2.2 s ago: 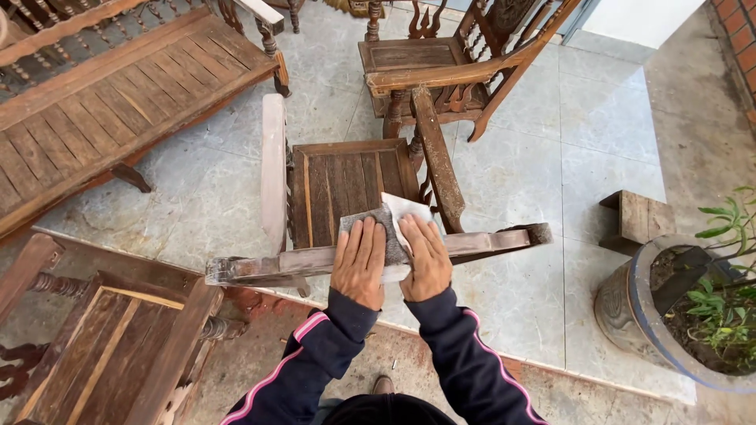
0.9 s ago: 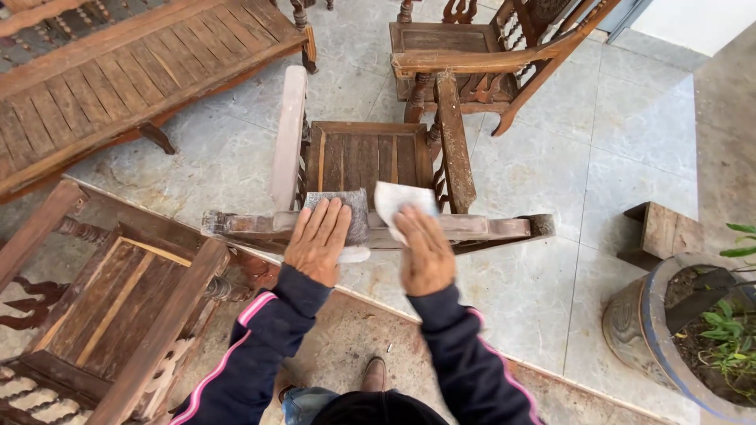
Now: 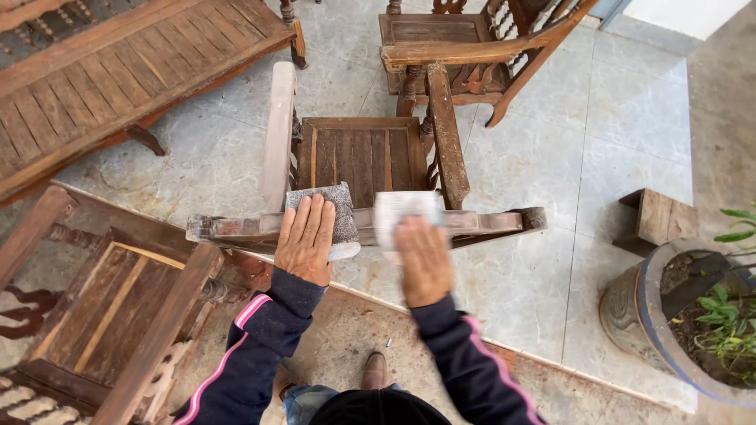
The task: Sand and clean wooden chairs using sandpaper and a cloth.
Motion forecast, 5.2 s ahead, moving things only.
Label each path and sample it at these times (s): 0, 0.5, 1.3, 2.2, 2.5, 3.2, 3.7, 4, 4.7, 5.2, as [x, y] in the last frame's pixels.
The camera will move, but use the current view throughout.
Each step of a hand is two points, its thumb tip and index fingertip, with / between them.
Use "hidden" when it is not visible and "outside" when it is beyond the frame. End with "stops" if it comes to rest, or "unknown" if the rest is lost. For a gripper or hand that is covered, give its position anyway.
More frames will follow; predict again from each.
gray sandpaper pad: [324, 218] [323, 216] [323, 212] [363, 198] [375, 213] [331, 211] [288, 212] [365, 210] [309, 206] [303, 212]
white sandpaper sheet with blue edge: [409, 217] [442, 214] [462, 209] [442, 184] [445, 187] [436, 186] [431, 185] [427, 185] [384, 197] [373, 189]
left hand: [317, 241]/[328, 205] [318, 241]/[325, 203] [318, 238]/[325, 200] [365, 223]/[365, 182] [373, 235]/[376, 199] [332, 222]/[328, 197] [293, 232]/[283, 201] [362, 234]/[358, 202] [307, 234]/[310, 196] [304, 241]/[307, 201]
right hand: [423, 244]/[416, 223] [443, 240]/[434, 220] [455, 235]/[449, 213] [435, 220]/[432, 193] [436, 217]/[434, 192] [431, 217]/[427, 194] [425, 213]/[423, 191] [421, 213]/[419, 191] [381, 234]/[373, 210] [368, 223]/[370, 195]

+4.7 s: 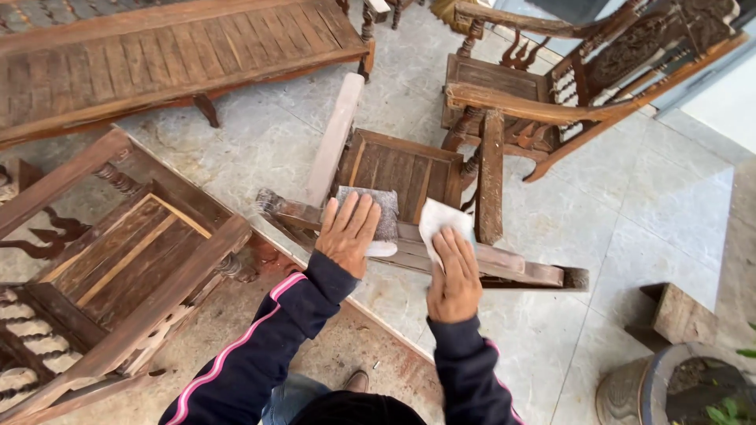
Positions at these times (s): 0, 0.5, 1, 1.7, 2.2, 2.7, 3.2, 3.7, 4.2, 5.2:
gray sandpaper pad: [369, 217] [361, 221] [357, 221] [354, 223] [354, 218] [351, 220] [382, 244] [400, 226] [396, 230] [212, 187]
white sandpaper sheet with blue edge: [446, 228] [437, 218] [450, 226] [500, 239] [472, 239] [422, 230] [481, 243] [482, 244] [478, 240] [622, 307]
left hand: [358, 242]/[373, 208] [353, 248]/[369, 212] [344, 242]/[365, 212] [343, 243]/[361, 210] [345, 241]/[361, 208] [343, 243]/[361, 208] [367, 259]/[394, 231] [388, 255]/[404, 218] [379, 252]/[394, 213] [210, 196]/[214, 158]
right hand: [434, 261]/[434, 238] [424, 248]/[434, 222] [434, 246]/[437, 229] [489, 258]/[492, 237] [441, 268]/[446, 246] [416, 259]/[422, 237] [466, 266]/[472, 241] [461, 271]/[472, 242] [461, 268]/[467, 240] [653, 338]/[643, 333]

